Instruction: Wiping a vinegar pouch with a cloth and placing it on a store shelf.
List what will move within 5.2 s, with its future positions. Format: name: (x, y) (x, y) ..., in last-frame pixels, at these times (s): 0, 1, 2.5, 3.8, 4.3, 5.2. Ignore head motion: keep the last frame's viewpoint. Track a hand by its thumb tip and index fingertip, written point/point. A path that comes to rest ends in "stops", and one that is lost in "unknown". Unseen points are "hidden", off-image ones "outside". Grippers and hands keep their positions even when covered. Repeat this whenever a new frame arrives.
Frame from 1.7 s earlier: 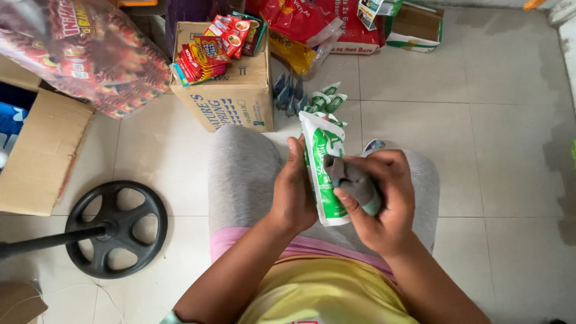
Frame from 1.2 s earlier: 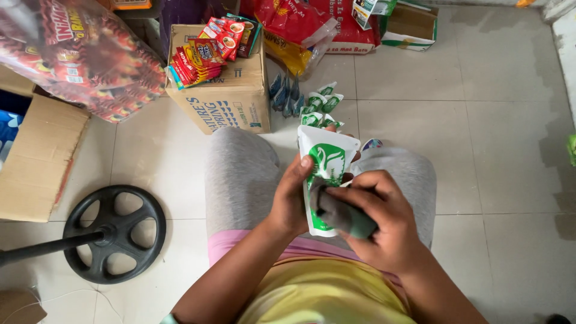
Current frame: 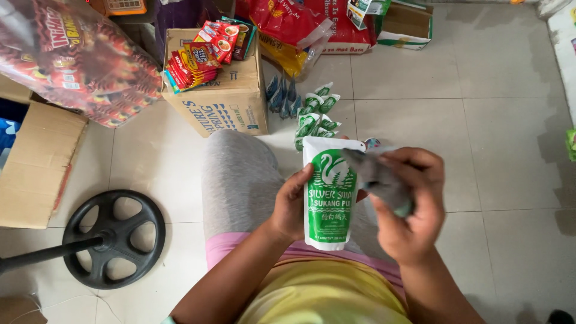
green and white vinegar pouch: (331, 193) (338, 202) (331, 195) (316, 175) (302, 157) (321, 176)
gray and blue cloth: (380, 180) (364, 173) (374, 179) (354, 196) (386, 197) (403, 170)
left hand: (309, 165)/(344, 142) (338, 218)/(357, 184) (320, 207)/(341, 178) (305, 186)/(337, 144) (291, 146)/(319, 114) (294, 142)/(346, 130)
right hand: (373, 191)/(388, 163) (367, 169)/(359, 149) (362, 181)/(367, 156) (356, 204)/(350, 173) (383, 206)/(381, 183) (381, 190)/(418, 156)

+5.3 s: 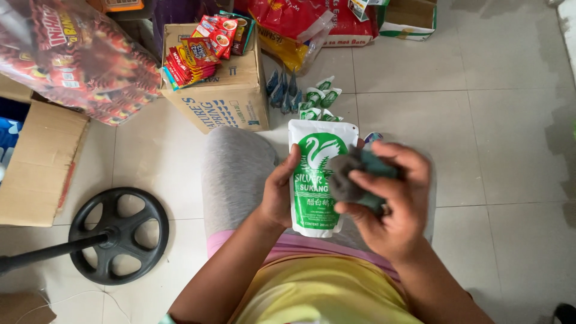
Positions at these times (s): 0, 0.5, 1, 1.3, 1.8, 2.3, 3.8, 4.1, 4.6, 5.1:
green and white vinegar pouch: (319, 177) (325, 187) (323, 193) (323, 194) (315, 187) (319, 186) (341, 205) (334, 200) (337, 206) (336, 224)
gray and blue cloth: (360, 178) (379, 182) (408, 163) (396, 179) (352, 247) (339, 227) (371, 153) (353, 195) (371, 175) (353, 180)
left hand: (292, 145)/(340, 146) (300, 153)/(340, 161) (303, 159)/(345, 155) (301, 156)/(348, 153) (292, 151)/(337, 145) (297, 151)/(338, 151) (344, 228)/(362, 175) (328, 220)/(350, 167) (332, 225)/(355, 167) (337, 238)/(357, 187)
right hand: (334, 203)/(362, 171) (355, 199)/(378, 174) (390, 168)/(416, 152) (382, 189)/(410, 165) (337, 269)/(327, 234) (326, 233)/(327, 199) (351, 159)/(360, 136) (354, 196)/(367, 158) (370, 172)/(388, 148) (341, 193)/(361, 167)

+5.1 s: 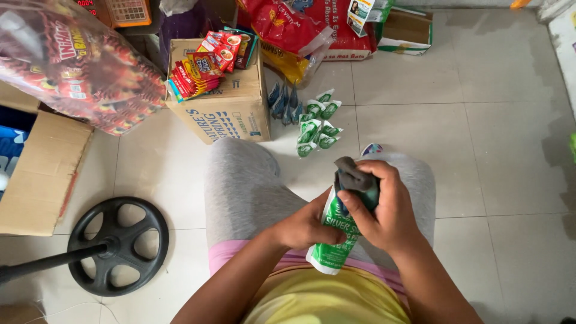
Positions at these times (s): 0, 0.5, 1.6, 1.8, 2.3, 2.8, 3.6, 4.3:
green and white vinegar pouch: (338, 227) (357, 202) (347, 166) (356, 163) (353, 163) (350, 166) (351, 165) (338, 170)
gray and blue cloth: (356, 182) (398, 156) (408, 171) (350, 189) (347, 188) (358, 170) (350, 182) (361, 156)
left hand: (340, 240)/(358, 190) (335, 235)/(360, 184) (336, 214)/(335, 154) (341, 224)/(337, 159) (342, 220)/(333, 154) (339, 218)/(334, 154) (334, 219)/(336, 161) (329, 216)/(333, 159)
right hand: (344, 195)/(364, 169) (380, 160)/(416, 149) (427, 182)/(440, 150) (343, 201)/(356, 173) (343, 201)/(351, 171) (362, 175)/(372, 153) (367, 195)/(348, 181) (380, 165)/(362, 148)

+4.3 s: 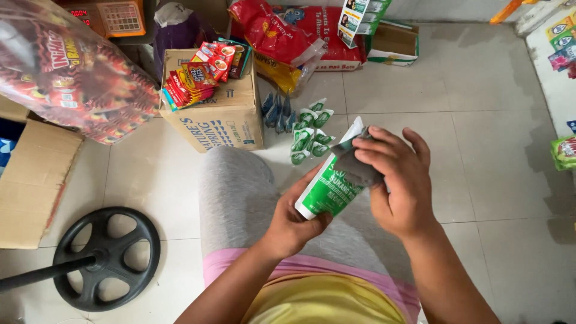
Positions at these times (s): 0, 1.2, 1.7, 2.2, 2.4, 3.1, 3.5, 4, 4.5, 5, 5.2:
green and white vinegar pouch: (333, 177) (343, 166) (346, 170) (353, 178) (351, 180) (352, 173) (336, 184) (349, 177) (354, 177) (345, 176) (352, 176)
gray and blue cloth: (356, 162) (339, 189) (339, 199) (306, 239) (303, 249) (318, 219) (356, 181) (312, 230) (312, 225) (351, 188) (322, 221)
left hand: (325, 222)/(328, 167) (331, 221)/(328, 161) (328, 228)/(333, 164) (332, 218)/(337, 163) (327, 203)/(334, 165) (327, 225)/(332, 166) (328, 226)/(330, 171) (318, 225)/(328, 167) (324, 222)/(335, 163) (335, 226)/(335, 167) (330, 229)/(335, 165)
right hand: (374, 170)/(357, 154) (348, 199)/(342, 176) (347, 206)/(339, 194) (324, 250)/(308, 225) (318, 253)/(304, 237) (334, 219)/(329, 204) (357, 191)/(353, 176) (327, 229)/(315, 214) (327, 225)/(319, 210) (361, 197)/(365, 173) (339, 224)/(333, 204)

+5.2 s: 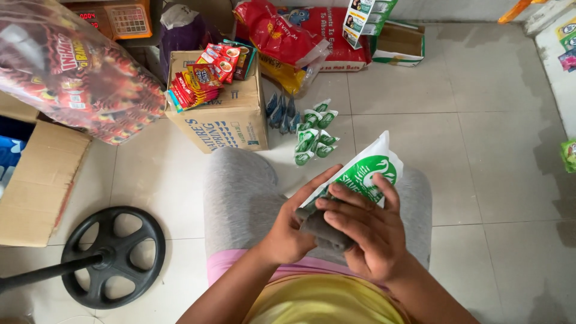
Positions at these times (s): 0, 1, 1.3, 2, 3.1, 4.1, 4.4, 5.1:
green and white vinegar pouch: (354, 181) (353, 183) (362, 187) (335, 192) (329, 191) (339, 216) (343, 222) (338, 220)
gray and blue cloth: (324, 225) (432, 150) (420, 156) (421, 168) (340, 217) (352, 195) (361, 194) (351, 195)
left hand: (332, 233)/(336, 170) (337, 235)/(335, 170) (353, 249)/(348, 178) (328, 190)/(342, 176) (307, 184)/(327, 176) (345, 242)/(345, 198) (353, 246)/(358, 195) (349, 236)/(352, 190)
right hand: (341, 229)/(334, 209) (430, 167)/(440, 150) (413, 171)/(409, 143) (441, 181)/(436, 149) (346, 219)/(342, 198) (361, 196)/(354, 176) (358, 200)/(354, 179) (347, 199)/(371, 174)

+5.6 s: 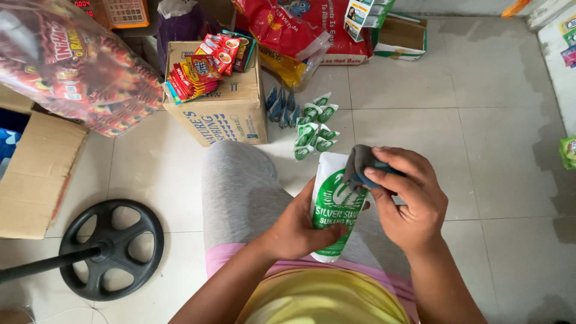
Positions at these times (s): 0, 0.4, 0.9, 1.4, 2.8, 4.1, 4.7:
green and white vinegar pouch: (337, 206) (338, 214) (330, 219) (334, 228) (329, 209) (332, 219) (336, 225)
gray and blue cloth: (369, 168) (351, 179) (331, 194) (331, 202) (365, 180) (346, 189) (344, 191)
left hand: (343, 230)/(347, 180) (345, 237)/(350, 194) (338, 235)/(342, 193) (343, 249)/(351, 215) (331, 233)/(339, 180) (336, 235)/(343, 184) (343, 243)/(355, 198)
right hand: (367, 179)/(366, 171) (352, 188)/(355, 187) (333, 210)/(336, 206) (332, 212)/(336, 210) (359, 193)/(366, 196) (339, 202)/(343, 204) (338, 203)/(343, 205)

